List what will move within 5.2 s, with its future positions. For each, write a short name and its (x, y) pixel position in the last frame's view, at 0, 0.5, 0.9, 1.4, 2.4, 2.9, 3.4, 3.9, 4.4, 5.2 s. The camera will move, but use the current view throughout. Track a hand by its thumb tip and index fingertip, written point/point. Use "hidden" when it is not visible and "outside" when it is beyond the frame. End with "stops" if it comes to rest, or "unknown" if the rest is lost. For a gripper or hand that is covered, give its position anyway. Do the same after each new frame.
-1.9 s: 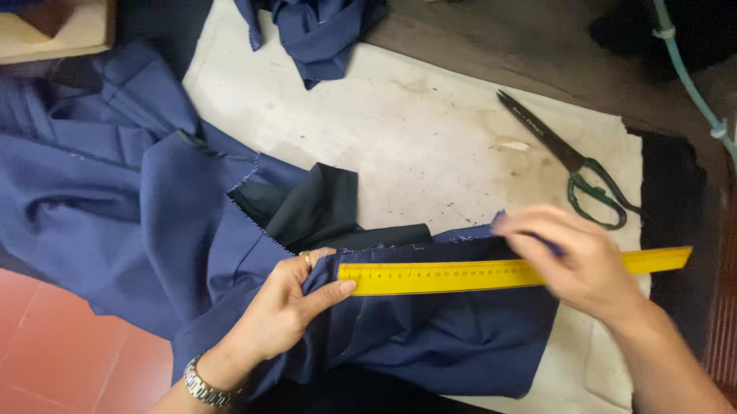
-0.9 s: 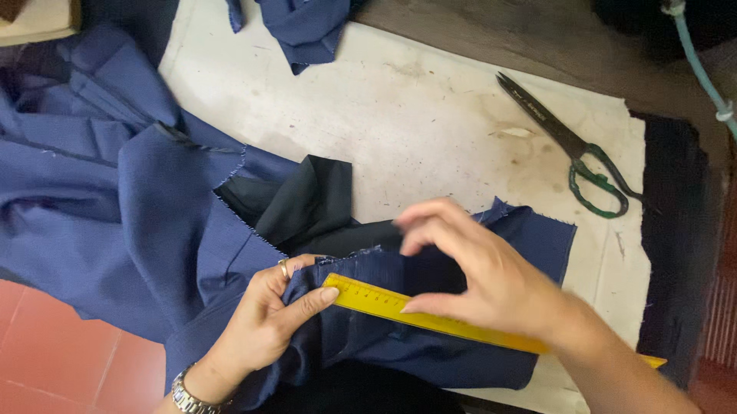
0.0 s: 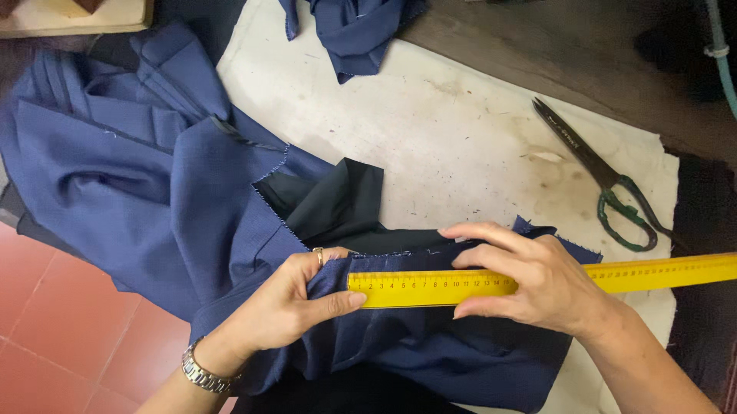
long yellow ruler: (550, 283) (554, 285) (552, 286) (551, 286) (548, 285) (547, 298) (542, 306) (545, 317) (546, 324) (525, 244)
large navy blue garment: (253, 236) (254, 237) (251, 239) (249, 239) (255, 239) (260, 233) (259, 233) (263, 233) (265, 231) (249, 216)
left hand: (367, 298)/(368, 291) (369, 295)/(364, 294) (371, 293)/(375, 285) (372, 290)/(374, 286) (365, 295)/(375, 288) (360, 298)/(370, 294) (360, 303)/(369, 295) (361, 309)/(372, 297) (362, 313)/(374, 296) (311, 238)/(317, 212)
right hand: (454, 313)/(460, 267) (459, 309)/(473, 279) (459, 306)/(474, 278) (458, 305)/(472, 281) (449, 303)/(468, 283) (408, 258)/(393, 265) (423, 289)/(429, 293) (426, 298)/(431, 301) (426, 305)/(431, 309) (524, 262)/(526, 214)

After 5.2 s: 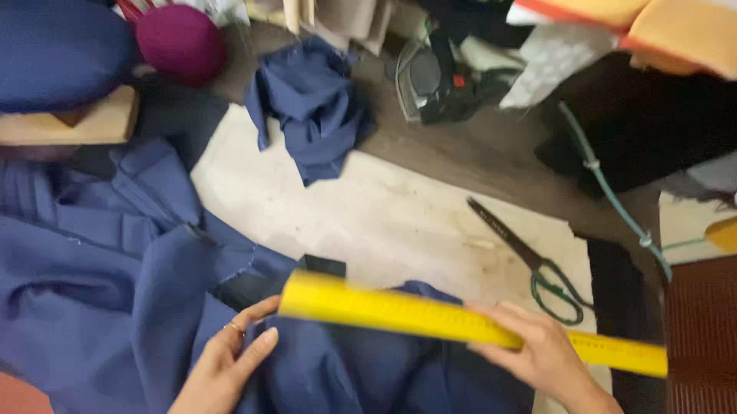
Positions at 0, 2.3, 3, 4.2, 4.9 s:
long yellow ruler: (472, 327) hidden hidden (456, 223) (456, 223)
large navy blue garment: (213, 316) hidden outside hidden hidden

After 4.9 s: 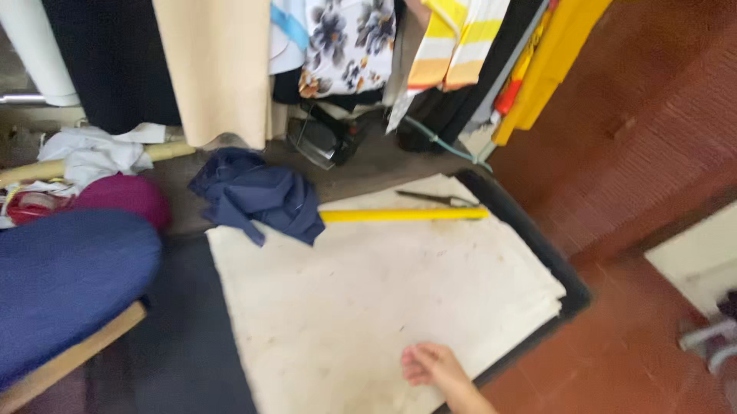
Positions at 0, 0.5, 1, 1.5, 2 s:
wooden cabinet door: hidden hidden hidden outside (497, 400)
right hand: (415, 347)/(406, 354) (460, 412)/outside (389, 412)/outside (387, 407)/outside outside

